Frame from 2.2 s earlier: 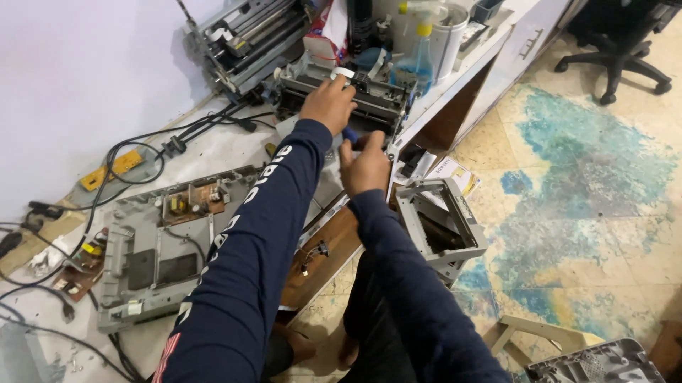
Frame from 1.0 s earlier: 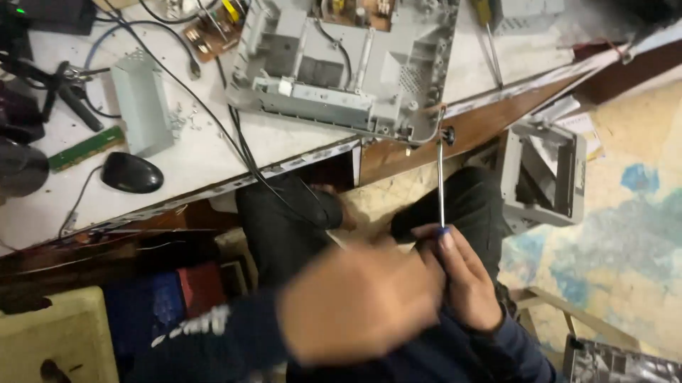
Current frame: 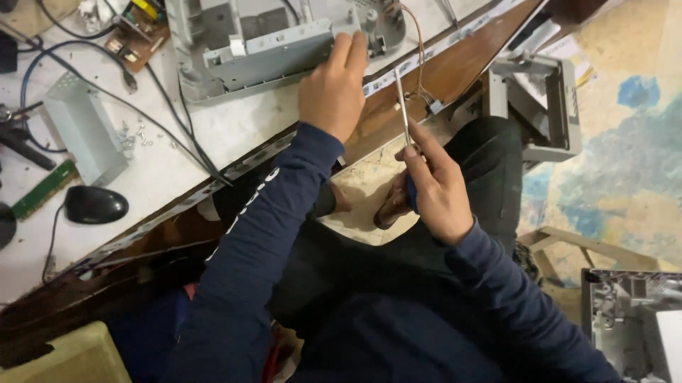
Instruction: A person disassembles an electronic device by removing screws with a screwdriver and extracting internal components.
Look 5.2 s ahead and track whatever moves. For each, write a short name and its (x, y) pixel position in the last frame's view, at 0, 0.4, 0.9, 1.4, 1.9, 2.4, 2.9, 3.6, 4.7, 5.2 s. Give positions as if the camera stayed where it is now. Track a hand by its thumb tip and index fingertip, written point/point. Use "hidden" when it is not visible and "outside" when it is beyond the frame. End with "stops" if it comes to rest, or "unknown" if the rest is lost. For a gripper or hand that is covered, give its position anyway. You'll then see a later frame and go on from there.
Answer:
blue-handled screwdriver: (408, 144) (403, 127) (401, 120) (399, 120) (405, 112) (402, 110) (398, 107) (401, 115) (395, 117) (393, 115)
left hand: (345, 65)/(358, 37) (356, 59)/(374, 31) (370, 51)/(371, 41) (370, 49)/(370, 42) (373, 53)/(371, 37) (375, 53)/(371, 40) (372, 54)/(368, 45) (355, 59)/(369, 43) (356, 56)/(367, 44) (359, 52)/(367, 46)
right hand: (409, 150)/(409, 117) (410, 125)/(398, 110) (406, 125)/(398, 104) (404, 128)/(396, 102) (411, 128)/(407, 99) (408, 127)/(407, 97) (401, 125)/(402, 94) (401, 121)/(390, 107) (401, 125)/(392, 105) (398, 123)/(390, 102)

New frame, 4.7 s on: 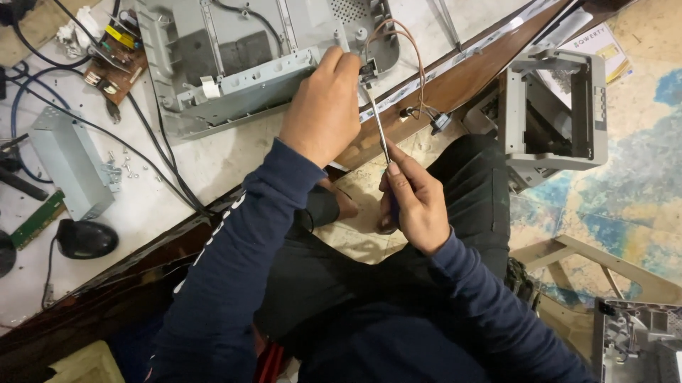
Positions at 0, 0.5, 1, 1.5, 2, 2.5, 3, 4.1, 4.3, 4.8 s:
blue-handled screwdriver: (387, 157) (384, 156) (381, 154) (381, 157) (388, 155) (418, 147) (405, 150) (397, 152) (395, 153) (389, 154)
gray plastic printer base with circuit board: (264, 53) (265, 53) (263, 51) (262, 53) (256, 78) (242, 97) (251, 92) (252, 88) (252, 88) (258, 85)
left hand: (346, 88)/(356, 76) (349, 84)/(356, 78) (345, 85)/(357, 78) (350, 83)/(358, 78) (348, 87)/(355, 78) (341, 89)/(363, 73) (348, 84)/(368, 61) (362, 83)/(363, 65) (368, 80)/(362, 66) (356, 78)/(368, 46)
right hand: (392, 169)/(384, 142) (388, 168)/(381, 140) (384, 168)/(377, 139) (382, 168)/(371, 146) (389, 165)/(381, 183) (419, 151)/(399, 138) (410, 156)/(400, 133) (396, 162)/(394, 135) (396, 167)/(396, 135) (380, 166)/(391, 130)

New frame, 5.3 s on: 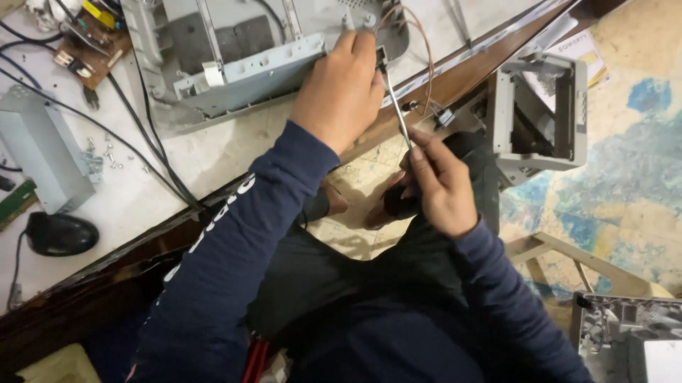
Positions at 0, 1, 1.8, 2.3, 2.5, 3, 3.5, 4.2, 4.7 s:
blue-handled screwdriver: (407, 138) (419, 35) (431, 64) (389, 107) outside outside (442, 87) (388, 173) (290, 152)
gray plastic printer base with circuit board: (261, 48) (265, 22) (244, 11) (245, 24) (241, 23) (248, 41) (265, 67) (275, 67) (280, 57)
left hand: (374, 68)/(368, 57) (357, 73)/(367, 71) (287, 127)/(270, 127) (298, 128)/(248, 113) (311, 131)/(263, 116) (317, 171)/(255, 161) (155, 152)/(194, 117) (130, 89)/(163, 73) (166, 146)/(152, 119)
right hand: (413, 153)/(406, 132) (405, 51)/(430, 67) (409, 76)/(421, 74) (365, 124)/(377, 124) outside outside (409, 107)/(420, 124) (361, 190)/(364, 161) (301, 174)/(278, 122)

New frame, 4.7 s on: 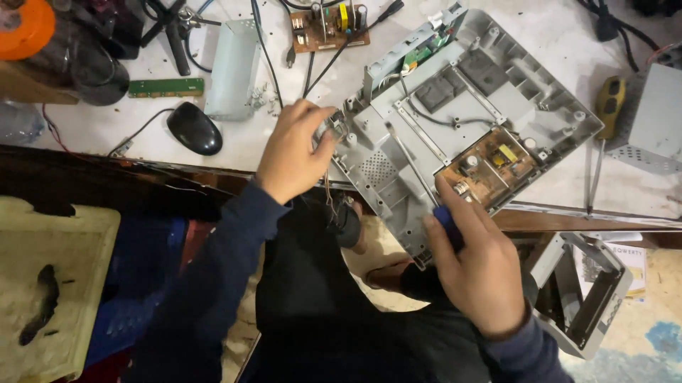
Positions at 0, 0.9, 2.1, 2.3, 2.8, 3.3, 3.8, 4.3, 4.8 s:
blue-handled screwdriver: (435, 204) (395, 166) (389, 163) (390, 161) (391, 161) (393, 164) (391, 163) (390, 162) (396, 162)
left hand: (331, 133)/(333, 109) (329, 140)/(332, 146) (338, 145)/(331, 104) (338, 144)/(334, 108) (338, 145)/(334, 108) (338, 146)/(333, 109) (336, 145)/(333, 108) (336, 149)/(329, 113) (337, 146)/(335, 110)
right hand: (430, 224)/(442, 179) (400, 174)/(398, 154) (392, 177)/(391, 160) (389, 176)/(391, 161) (390, 178)/(391, 162) (390, 179)/(388, 165) (390, 175)/(388, 163) (394, 179)/(388, 166) (395, 173)/(390, 163)

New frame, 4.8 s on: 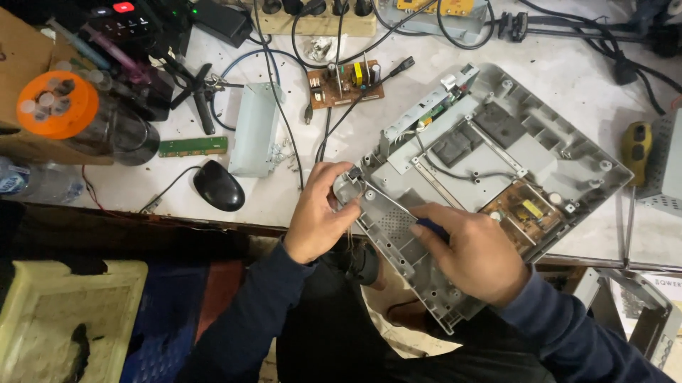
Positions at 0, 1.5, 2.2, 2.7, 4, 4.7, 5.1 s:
blue-handled screwdriver: (416, 218) (528, 239) (389, 154) (354, 136) (309, 151) (348, 151) (320, 154)
gray plastic printer base with circuit board: (482, 186) (470, 169) (434, 155) (434, 178) (461, 191) (462, 187) (457, 189)
left hand: (356, 202)/(352, 165) (357, 183)/(345, 163) (346, 178)/(341, 165) (344, 180)/(339, 166) (357, 184)/(356, 169) (358, 186)/(340, 184) (355, 185)/(343, 183)
right hand: (415, 229)/(410, 218) (564, 236)/(571, 213) (401, 162)/(430, 137) (366, 155)/(369, 106) (312, 160)/(307, 141) (337, 164)/(343, 140) (317, 163)/(311, 140)

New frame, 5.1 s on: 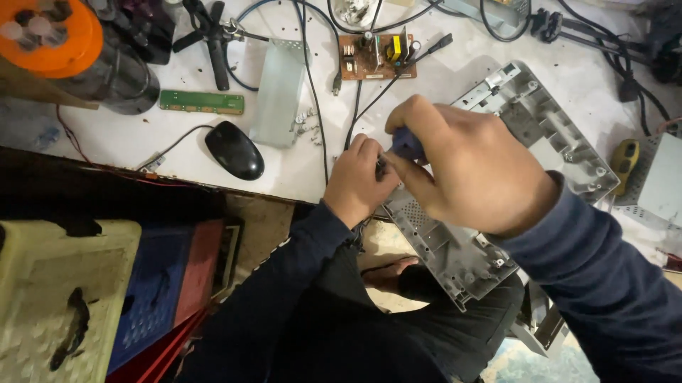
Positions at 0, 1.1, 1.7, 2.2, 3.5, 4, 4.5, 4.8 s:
blue-handled screwdriver: (403, 145) (478, 143) (486, 154) (486, 149) (482, 177) stops
gray plastic printer base with circuit board: (490, 183) (498, 185) (511, 178) (511, 180) (520, 174) stops
left hand: (387, 166)/(376, 162) (389, 165)/(377, 164) (396, 168)/(391, 153) stops
right hand: (394, 152)/(399, 130) (489, 148)/(524, 117) (512, 159)/(519, 141) (496, 155)/(481, 144) (489, 187)/(482, 179) (484, 192)/(482, 180) (484, 191)/(479, 173) (485, 191)/(483, 178)

